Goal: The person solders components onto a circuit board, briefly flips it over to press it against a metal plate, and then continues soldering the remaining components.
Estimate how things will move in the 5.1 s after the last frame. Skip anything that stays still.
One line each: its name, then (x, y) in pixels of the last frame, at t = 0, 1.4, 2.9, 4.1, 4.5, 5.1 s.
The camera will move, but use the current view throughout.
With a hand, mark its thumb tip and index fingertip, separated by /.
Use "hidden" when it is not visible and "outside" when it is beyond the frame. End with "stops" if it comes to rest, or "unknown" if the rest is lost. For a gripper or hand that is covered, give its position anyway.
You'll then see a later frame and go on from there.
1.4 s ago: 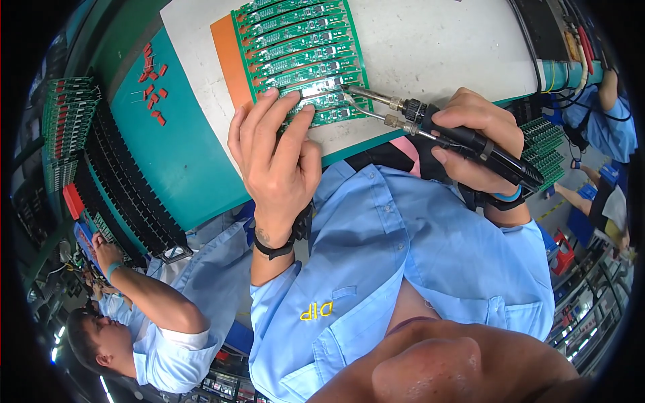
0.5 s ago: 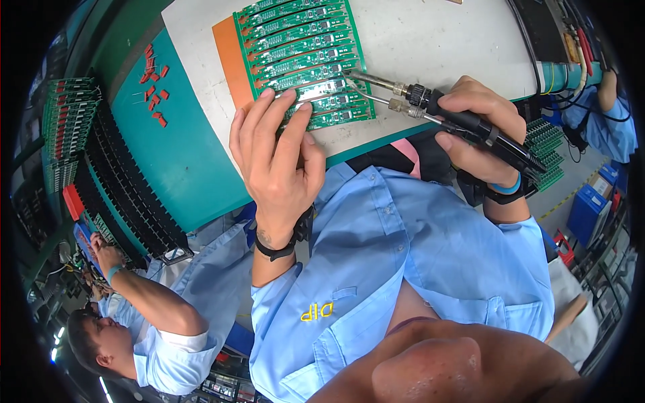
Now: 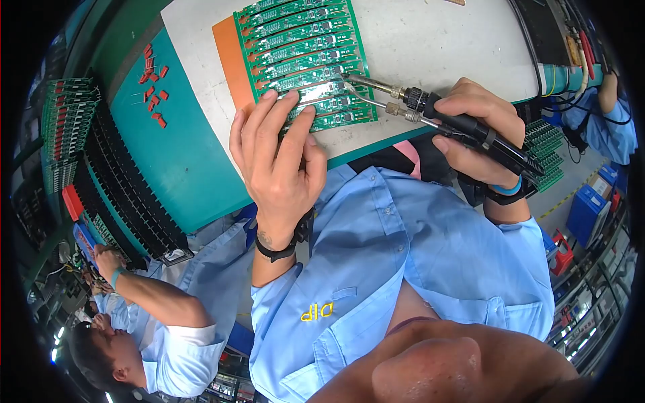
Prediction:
black soldering iron with solder feeder: (453, 120) (548, 66) (523, 37) (480, 120) (462, 110) (454, 103)
green circuit board panel: hidden (304, 67) (313, 61) (325, 62) (318, 70) (318, 70)
orange backing plate: (233, 64) (233, 64) (233, 64) (262, 98) (261, 111) (263, 121)
right hand: (439, 142)/(437, 104) (508, 45)/(519, 23) (529, 56)/(528, 28) (469, 142)/(468, 99) (442, 131)/(442, 91) (436, 121)/(431, 86)

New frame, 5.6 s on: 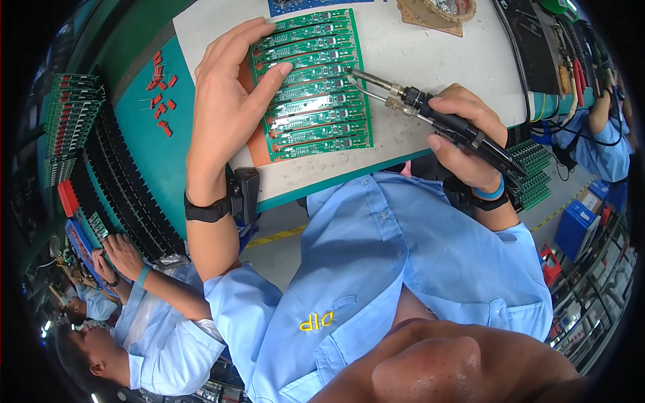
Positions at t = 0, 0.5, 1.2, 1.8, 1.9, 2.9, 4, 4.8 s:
black soldering iron with solder feeder: (447, 121) (448, 122) (444, 109) (440, 111) (440, 111) (448, 99) (444, 111) (451, 101)
orange backing plate: (257, 133) (257, 133) (261, 138) (261, 140) (261, 139) hidden (266, 150) (267, 151)
right hand: (428, 140)/(431, 104) (431, 137)/(431, 101) (427, 127)/(428, 89) (424, 129)/(423, 92) (424, 129)/(424, 93) (427, 113)/(427, 74) (427, 126)/(426, 89) (429, 116)/(427, 79)

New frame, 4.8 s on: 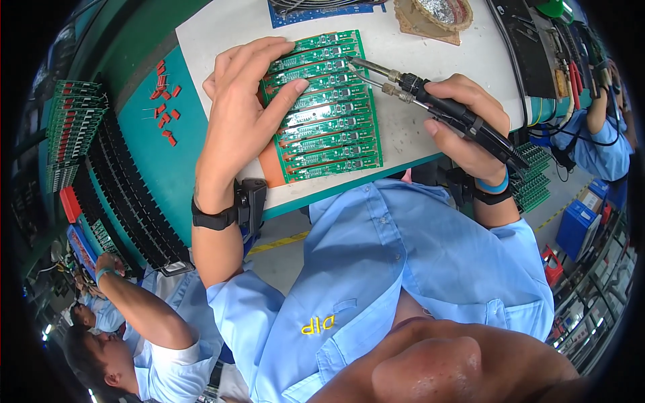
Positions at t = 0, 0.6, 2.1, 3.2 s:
black soldering iron with solder feeder: (450, 109) (443, 105) (448, 108) (485, 84)
right hand: (428, 123)/(427, 87) (425, 120)/(419, 83) (429, 122)/(425, 85) (461, 75)/(480, 48)

